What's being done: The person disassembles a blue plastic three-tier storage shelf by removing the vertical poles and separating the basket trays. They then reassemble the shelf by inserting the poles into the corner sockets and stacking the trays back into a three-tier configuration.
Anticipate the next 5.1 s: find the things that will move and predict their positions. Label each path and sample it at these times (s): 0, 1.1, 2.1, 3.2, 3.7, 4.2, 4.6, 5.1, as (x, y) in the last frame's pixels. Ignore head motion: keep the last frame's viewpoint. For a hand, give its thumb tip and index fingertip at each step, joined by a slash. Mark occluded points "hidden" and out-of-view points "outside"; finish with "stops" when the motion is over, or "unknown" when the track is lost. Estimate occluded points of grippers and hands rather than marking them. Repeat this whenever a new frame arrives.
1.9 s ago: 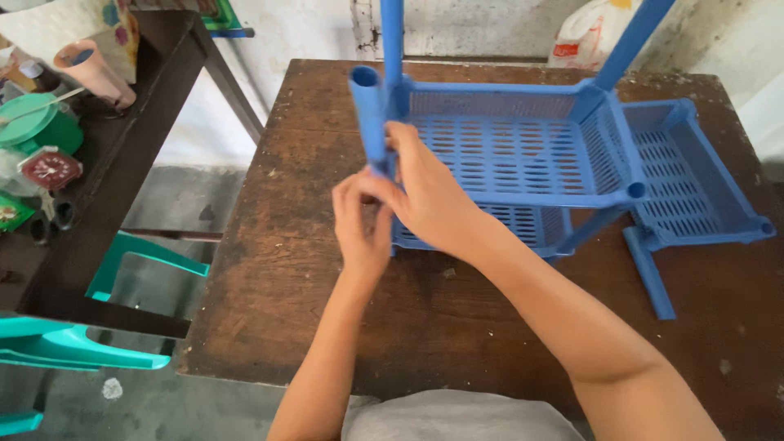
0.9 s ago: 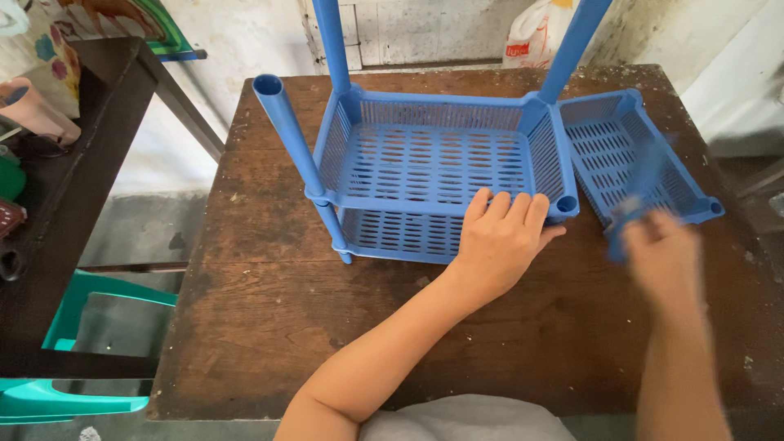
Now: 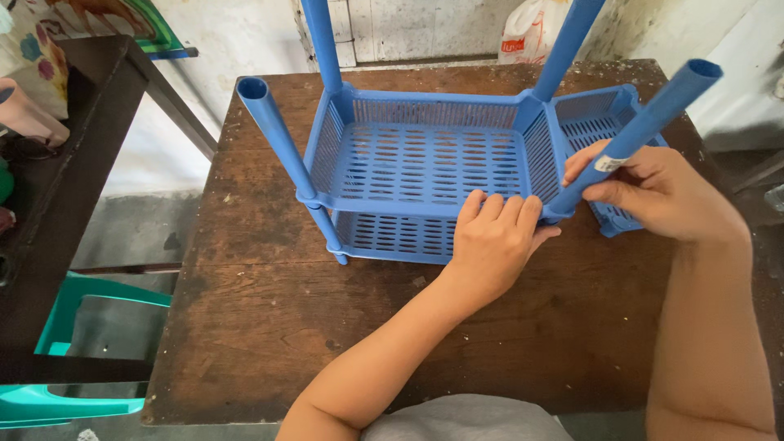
blue plastic pole with white sticker: (635, 137) (629, 114) stops
blue plastic basket tray: (606, 137) (606, 137) (538, 3) outside outside outside outside outside
left hand: (554, 231)/(530, 208) (562, 232)/(536, 217) (225, 120)/(165, 69) (291, 65)/(261, 17) (299, 69)/(266, 17) (309, 73)/(273, 17) (336, 93)/(271, 16) (333, 90)/(275, 16)
right hand: (587, 192)/(575, 176) (645, 167)/(635, 156) (684, 93)/(682, 75) (623, 61)/(607, 34) (704, 26)/(685, 6) (696, 43)/(692, 12) (674, 89)/(685, 10) (672, 85)/(688, 1)

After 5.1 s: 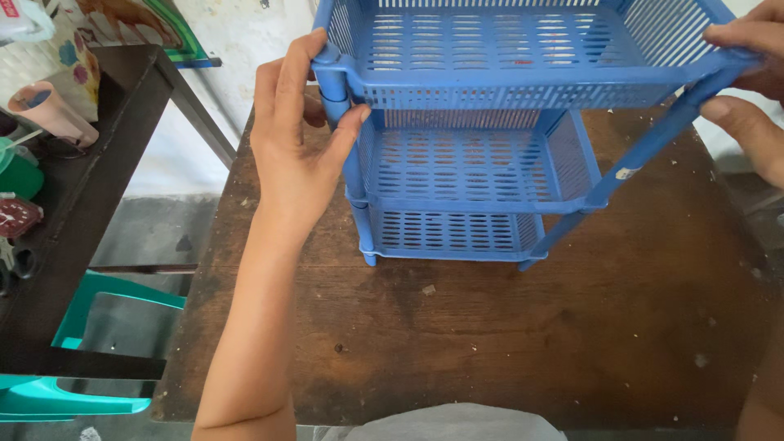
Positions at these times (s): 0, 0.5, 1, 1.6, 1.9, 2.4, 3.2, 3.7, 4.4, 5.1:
blue plastic shelf frame with two trays: (466, 167) (466, 167) (466, 167) (466, 167) (466, 167) (470, 164) (463, 165) (438, 163) (482, 177) (466, 182)
blue plastic pole with white sticker: (650, 143) (650, 143) (650, 143) (650, 143) (650, 143) (656, 143) (637, 144) (572, 169) (408, 151) (330, 86)
blue plastic basket tray: (508, 40) (504, 39) (505, 37) (506, 42) (517, 41) (514, 41) (504, 39) (477, 47) (527, 45) (488, 37)
left hand: (362, 111)/(315, 45) (370, 110)/(315, 48) (372, 111)/(314, 46) (373, 110)/(312, 46) (375, 112)/(315, 47) (369, 108)/(308, 47) (358, 99)/(302, 36) (318, 72)/(248, 11) (423, 115)/(395, 49) (462, 178)/(432, 152)
right hand: (691, 115)/(707, 38) (670, 128)/(721, 33) (688, 107)/(723, 33) (725, 75)/(723, 57) (685, 116)/(702, 88) (632, 108)/(630, 130) (746, 46)/(727, 13) (592, 55)/(589, 43) (578, 182)/(599, 145) (440, 136)/(441, 83)

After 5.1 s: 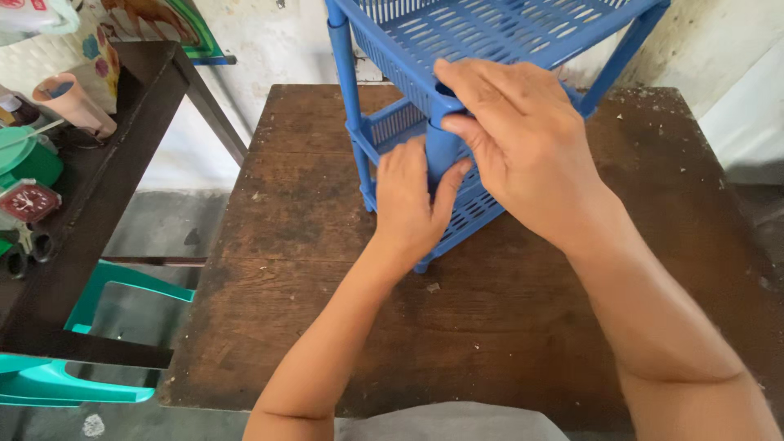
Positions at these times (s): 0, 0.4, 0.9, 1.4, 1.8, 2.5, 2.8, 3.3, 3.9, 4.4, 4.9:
blue plastic shelf frame with two trays: (472, 165) (465, 159) (454, 144) (456, 143) (450, 161) (435, 128) (437, 131) (427, 132) (453, 144) (455, 152) (449, 154)
blue plastic pole with white sticker: (344, 71) (345, 71) (332, 68) (321, 67) (358, 88) (474, 143) (510, 146) (549, 143) (626, 107) (620, 113) (637, 124)
blue plastic basket tray: (496, 27) (489, 29) (460, 29) (459, 22) (518, 24) (496, 17) (501, 21) (487, 25) (517, 21) (511, 24) hidden
left hand: (468, 166)/(439, 141) (461, 161)/(440, 148) (373, 136)/(369, 121) (391, 143)/(378, 131) (471, 181)/(448, 134) (484, 163)/(461, 128) (523, 161)/(498, 127) (514, 165)/(484, 113) (363, 76)/(343, 70) stops
right hand: (448, 120)/(451, 67) (473, 132)/(464, 91) outside/(646, 14) outside/(652, 5) (455, 114)/(478, 78) (569, 69)/(564, 23) (518, 66)/(518, 51) (595, 60)/(574, 68) (371, 30)/outside (336, 52)/outside unknown

